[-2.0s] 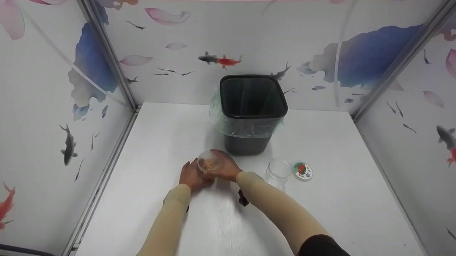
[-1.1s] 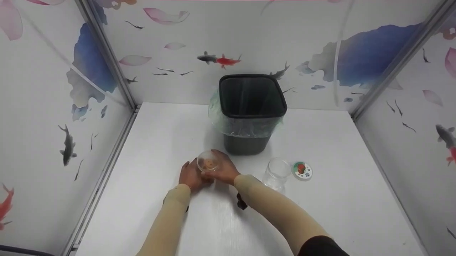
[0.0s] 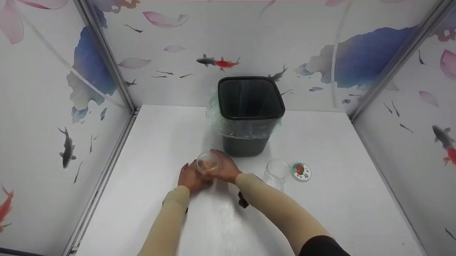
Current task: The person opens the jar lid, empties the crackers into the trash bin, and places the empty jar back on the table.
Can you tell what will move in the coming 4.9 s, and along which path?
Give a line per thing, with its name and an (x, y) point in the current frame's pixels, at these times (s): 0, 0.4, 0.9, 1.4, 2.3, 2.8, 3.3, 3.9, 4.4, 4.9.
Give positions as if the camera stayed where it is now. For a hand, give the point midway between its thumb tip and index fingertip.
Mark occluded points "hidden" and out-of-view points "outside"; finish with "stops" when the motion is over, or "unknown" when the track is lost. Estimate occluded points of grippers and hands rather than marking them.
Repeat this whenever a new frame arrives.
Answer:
clear round jar lid: (208, 163) (215, 159) (230, 161) (233, 173) (232, 177) stops
right hand: (211, 163) (218, 160) (231, 162) (236, 172) (237, 175) stops

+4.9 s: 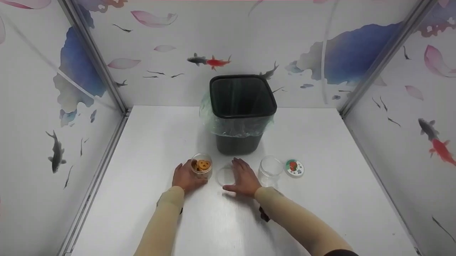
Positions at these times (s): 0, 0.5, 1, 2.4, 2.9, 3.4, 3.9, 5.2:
clear plastic jar: (202, 166) (201, 166) (201, 166) (202, 166) (194, 162) (180, 109) (211, 88) (223, 97)
bunch of orange crackers: (202, 166) (201, 166) (201, 166) (202, 166) (194, 162) (180, 110) (206, 89) (222, 101)
left hand: (205, 171) (205, 171) (205, 171) (205, 171) (198, 164) (185, 113) (210, 89) (222, 92)
right hand: (232, 174) (235, 169) (275, 131) (271, 106) unknown

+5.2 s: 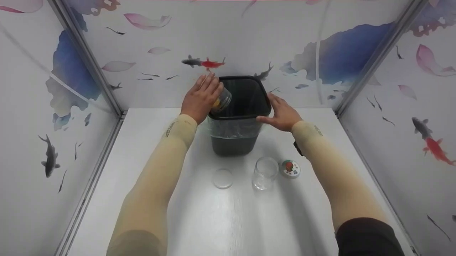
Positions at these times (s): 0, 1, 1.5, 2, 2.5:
clear plastic jar: (217, 98) (218, 97) (189, 100) (181, 147) (189, 163)
left hand: (216, 93) (217, 90) (192, 101) (186, 149) (193, 167)

